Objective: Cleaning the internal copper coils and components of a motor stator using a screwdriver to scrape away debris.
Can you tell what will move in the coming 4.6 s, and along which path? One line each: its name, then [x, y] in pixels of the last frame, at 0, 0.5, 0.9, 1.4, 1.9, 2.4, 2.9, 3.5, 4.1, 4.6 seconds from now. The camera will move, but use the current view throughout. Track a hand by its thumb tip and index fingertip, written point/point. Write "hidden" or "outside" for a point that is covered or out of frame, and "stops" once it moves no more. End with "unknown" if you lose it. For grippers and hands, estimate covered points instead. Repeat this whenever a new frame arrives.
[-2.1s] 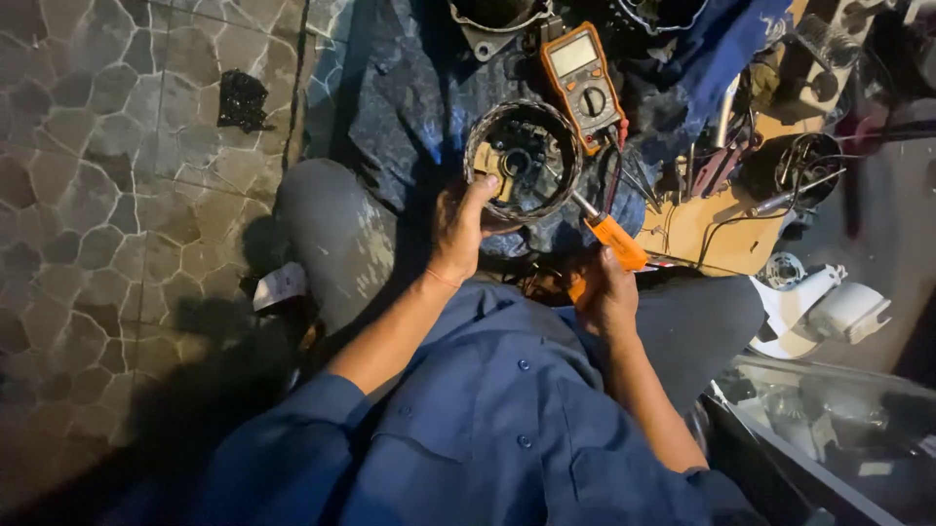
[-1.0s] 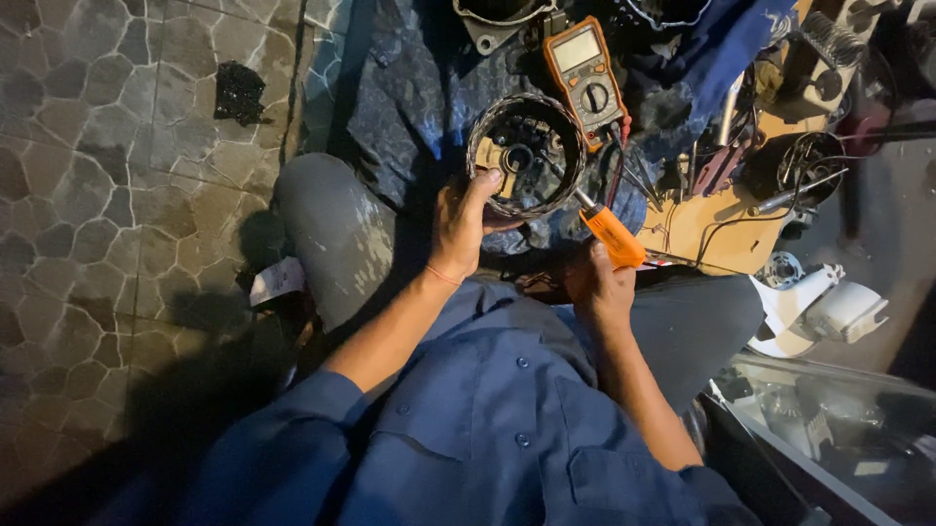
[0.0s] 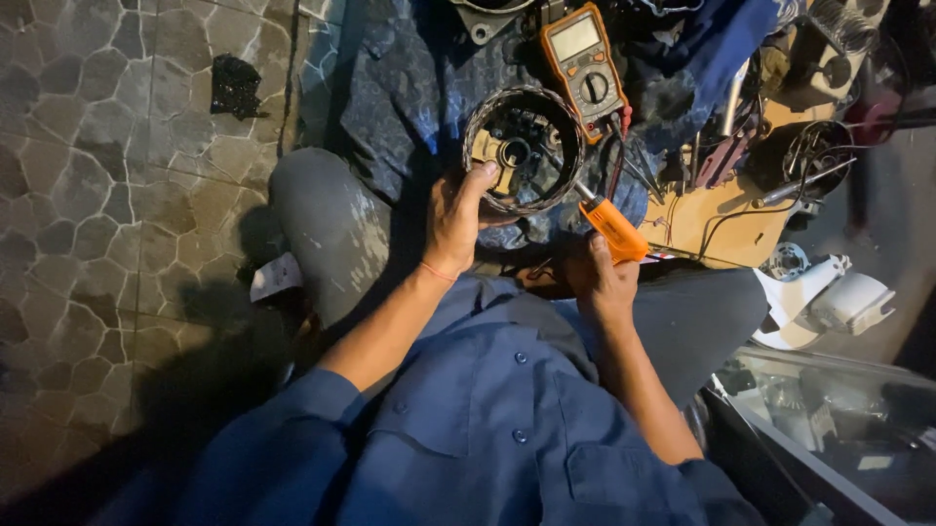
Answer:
orange pistol-grip soldering iron: [611, 229] [611, 231] [605, 229] [605, 232] [605, 232] [600, 230] [599, 229] [579, 236] [567, 239] [562, 238]
left hand: [496, 158]/[495, 168] [502, 161]/[498, 166] [495, 162]/[494, 167] [499, 164]/[496, 175] [496, 166]/[492, 175] [494, 162]/[487, 173] [493, 162]/[488, 171] [506, 160]/[494, 174] [520, 155]/[493, 171] [516, 149]/[491, 167]
right hand: [603, 238]/[602, 237] [594, 243]/[599, 239] [590, 237]/[593, 233] [590, 244]/[594, 238] [588, 243]/[592, 236] [581, 240]/[588, 232] [580, 242]/[586, 234] [569, 242]/[574, 241] [555, 244]/[554, 245] [554, 247]/[555, 248]

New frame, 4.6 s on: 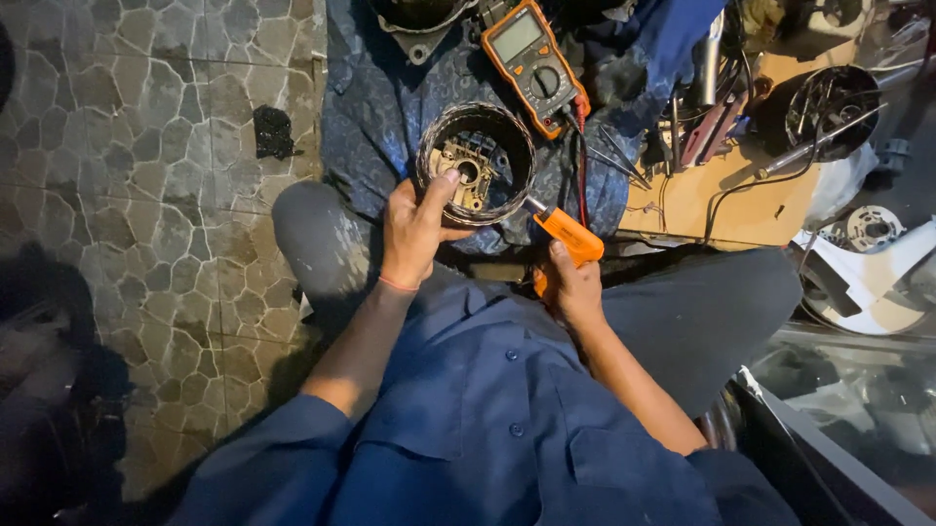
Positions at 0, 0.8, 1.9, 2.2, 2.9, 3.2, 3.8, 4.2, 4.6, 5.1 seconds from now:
left hand: [454, 166]/[451, 183] [452, 165]/[448, 180] [453, 169]/[447, 182] [456, 171]/[449, 183] [455, 171]/[447, 185] [433, 165]/[447, 185] [444, 175]/[454, 189] stops

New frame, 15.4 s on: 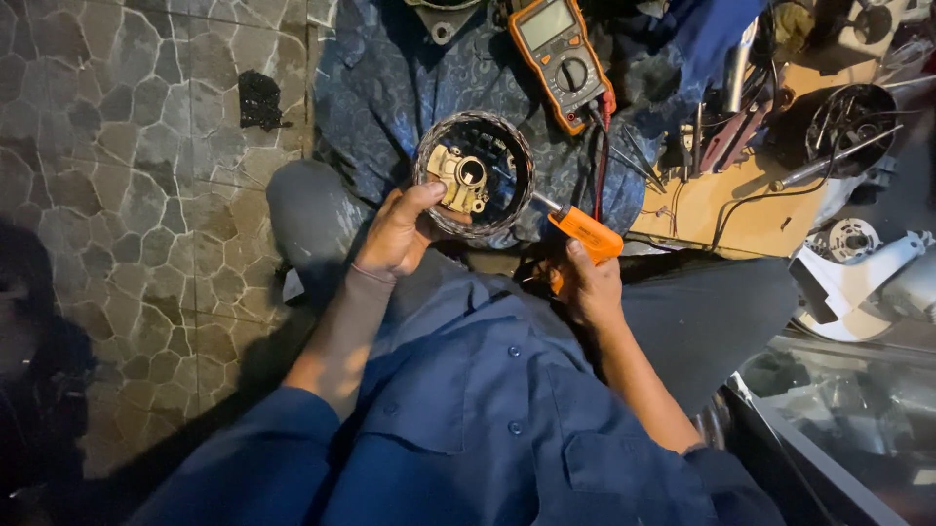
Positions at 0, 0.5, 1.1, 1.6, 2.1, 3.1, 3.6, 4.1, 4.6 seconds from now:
round motor stator with copper coils: [474, 174] [483, 171] [473, 169] [478, 174] [469, 172] [465, 173] [468, 176] [469, 180] [457, 182]
left hand: [440, 186]/[450, 183] [451, 177]/[450, 176] [431, 165]/[443, 169] [445, 175]/[441, 173] [427, 175]/[446, 178] [421, 179]/[444, 177] [421, 178]/[450, 175] [420, 187]/[450, 181] [395, 158]/[445, 163]

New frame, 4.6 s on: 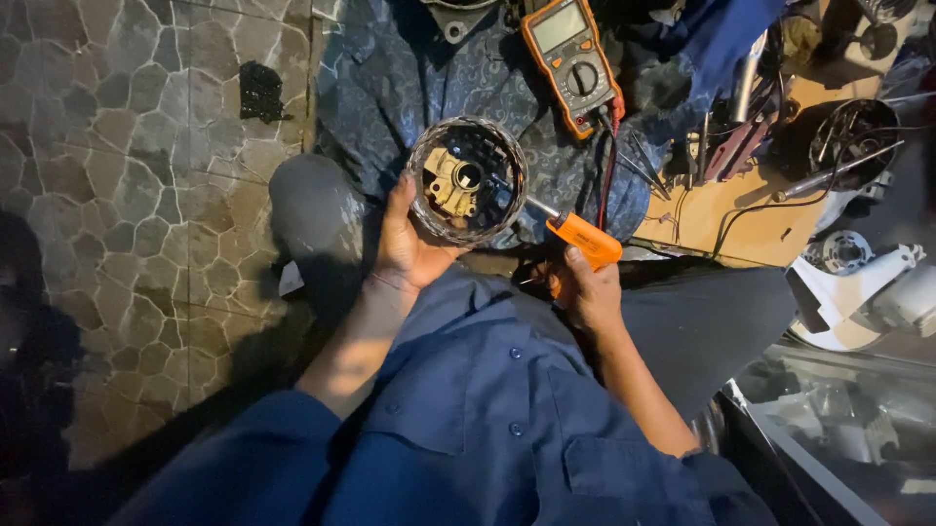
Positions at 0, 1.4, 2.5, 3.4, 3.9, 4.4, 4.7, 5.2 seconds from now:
left hand: [406, 155]/[455, 162] [395, 141]/[424, 175] [407, 166]/[442, 184] stops

